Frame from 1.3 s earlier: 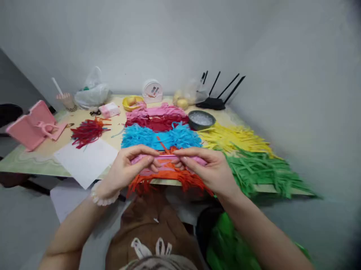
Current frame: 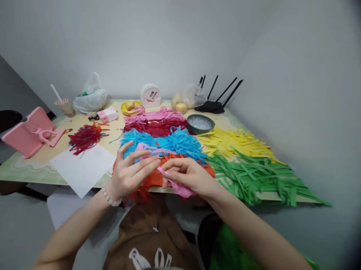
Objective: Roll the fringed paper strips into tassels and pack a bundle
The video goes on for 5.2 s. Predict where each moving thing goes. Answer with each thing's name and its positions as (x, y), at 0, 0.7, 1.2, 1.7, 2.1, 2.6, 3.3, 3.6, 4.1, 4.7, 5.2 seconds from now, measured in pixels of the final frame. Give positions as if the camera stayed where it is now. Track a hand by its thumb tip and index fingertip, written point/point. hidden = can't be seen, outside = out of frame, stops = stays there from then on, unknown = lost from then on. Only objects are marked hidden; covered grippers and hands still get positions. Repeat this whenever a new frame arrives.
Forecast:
pink fringed paper strip: (164, 173) (157, 172) (151, 195) (153, 171) (151, 180) (150, 184) (154, 191) (157, 194) (150, 198) (80, 145) (87, 140)
left hand: (152, 167)/(163, 166) (146, 147)/(151, 146) (150, 157)/(152, 162) (162, 153)/(164, 154) (158, 166)/(159, 167) (156, 173)/(157, 176) (157, 179)/(155, 176) (154, 177)/(152, 175) (137, 178)/(138, 184) (103, 136)/(101, 136) (185, 123)/(184, 123)
right hand: (161, 174)/(160, 176) (177, 126)/(173, 127) (193, 121)/(194, 119) (172, 148)/(171, 148) (162, 166)/(161, 165) (156, 173)/(156, 171) (157, 170)/(158, 171) (152, 173)/(153, 174) (137, 168)/(139, 173) (166, 171)/(162, 171) (262, 144)/(257, 144)

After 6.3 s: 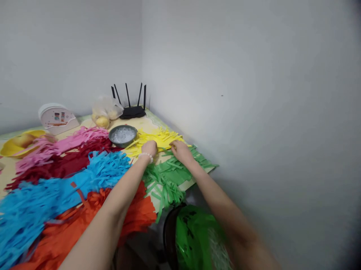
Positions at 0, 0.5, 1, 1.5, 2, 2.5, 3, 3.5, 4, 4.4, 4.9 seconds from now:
yellow fringed paper strip: (159, 140) (160, 139) (160, 141) (154, 137) (93, 111) (25, 220) outside outside outside outside outside
left hand: (158, 150)/(155, 146) (158, 148)/(154, 145) (156, 147)/(154, 145) (148, 127)/(148, 129) (58, 100)/(63, 104) outside outside unknown
right hand: (168, 147)/(169, 145) (165, 149)/(166, 146) (165, 147)/(165, 144) (160, 152)/(161, 147) (155, 151)/(158, 149) (11, 236)/(3, 228) outside unknown

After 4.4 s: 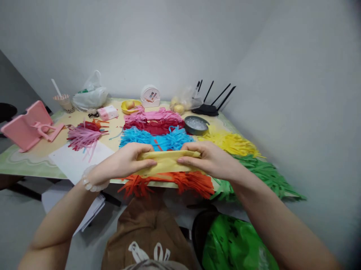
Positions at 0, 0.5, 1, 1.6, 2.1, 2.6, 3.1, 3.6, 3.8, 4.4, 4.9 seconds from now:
yellow fringed paper strip: (168, 160) (170, 158) (169, 155) (170, 156) (169, 156) (169, 158) (169, 160) (170, 169) (176, 168) (166, 156) (154, 156)
left hand: (158, 161)/(147, 165) (149, 157)/(156, 160) (155, 156)/(154, 146) (154, 155)/(159, 155) (156, 156)/(155, 150) (159, 156)/(158, 156) (156, 161)/(158, 164) (165, 170)/(166, 174) (161, 164)/(166, 167) (163, 157)/(171, 152) unknown
right hand: (175, 159)/(185, 166) (192, 162)/(187, 167) (186, 157)/(182, 146) (189, 159)/(182, 158) (186, 160)/(178, 153) (184, 161)/(177, 158) (185, 163)/(179, 163) (189, 175)/(174, 175) (178, 169)/(169, 165) (170, 156)/(166, 156) (194, 113)/(193, 113)

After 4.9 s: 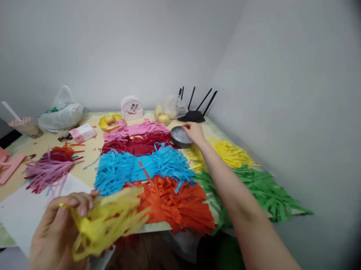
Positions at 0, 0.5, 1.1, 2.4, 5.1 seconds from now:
yellow fringed paper strip: (117, 236) (113, 208) (108, 220) outside hidden
right hand: (179, 130)/(178, 130) (177, 139)/(180, 136) (172, 135)/(172, 136) (131, 248)/(134, 241) (283, 212)/(271, 208)

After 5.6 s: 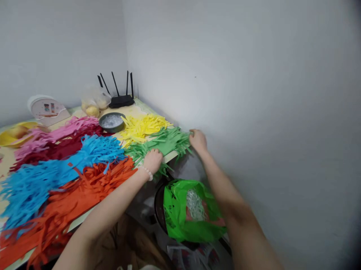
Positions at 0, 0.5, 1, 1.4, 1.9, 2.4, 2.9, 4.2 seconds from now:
green fringed paper strip: (166, 143) (164, 145) (164, 145) (164, 144) (148, 139) (116, 124) (51, 152) (25, 228)
left hand: (163, 161)/(161, 158) (165, 154)/(162, 151) (165, 153)/(162, 150) (164, 148)/(161, 147) (133, 129)/(134, 129) (95, 124)/(95, 126) (3, 178)/(7, 180) outside
right hand: (182, 137)/(181, 133) (174, 146)/(172, 147) (172, 146)/(175, 148) (176, 147)/(171, 145) (153, 143)/(154, 140) (163, 135)/(164, 135) (57, 183)/(52, 158) (40, 209)/(23, 227)

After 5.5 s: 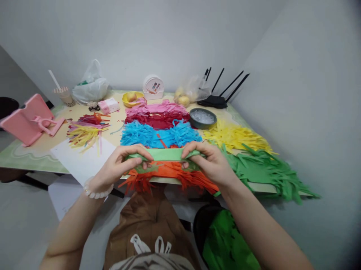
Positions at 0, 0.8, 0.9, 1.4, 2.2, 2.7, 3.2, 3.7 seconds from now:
green fringed paper strip: (166, 154) (163, 153) (163, 153) (163, 155) (164, 153) (164, 162) (173, 158) (169, 156)
left hand: (148, 159)/(149, 162) (149, 154)/(147, 154) (147, 154)/(150, 152) (151, 155)/(150, 151) (150, 156)/(152, 156) (154, 162)/(160, 162) (161, 161)/(166, 162) (160, 158)/(165, 154)
right hand: (185, 155)/(183, 160) (180, 155)/(179, 156) (181, 154)/(176, 153) (183, 157)/(176, 158) (180, 155)/(178, 156) (186, 166)/(174, 171) (189, 161)/(178, 155) (178, 158)/(174, 158)

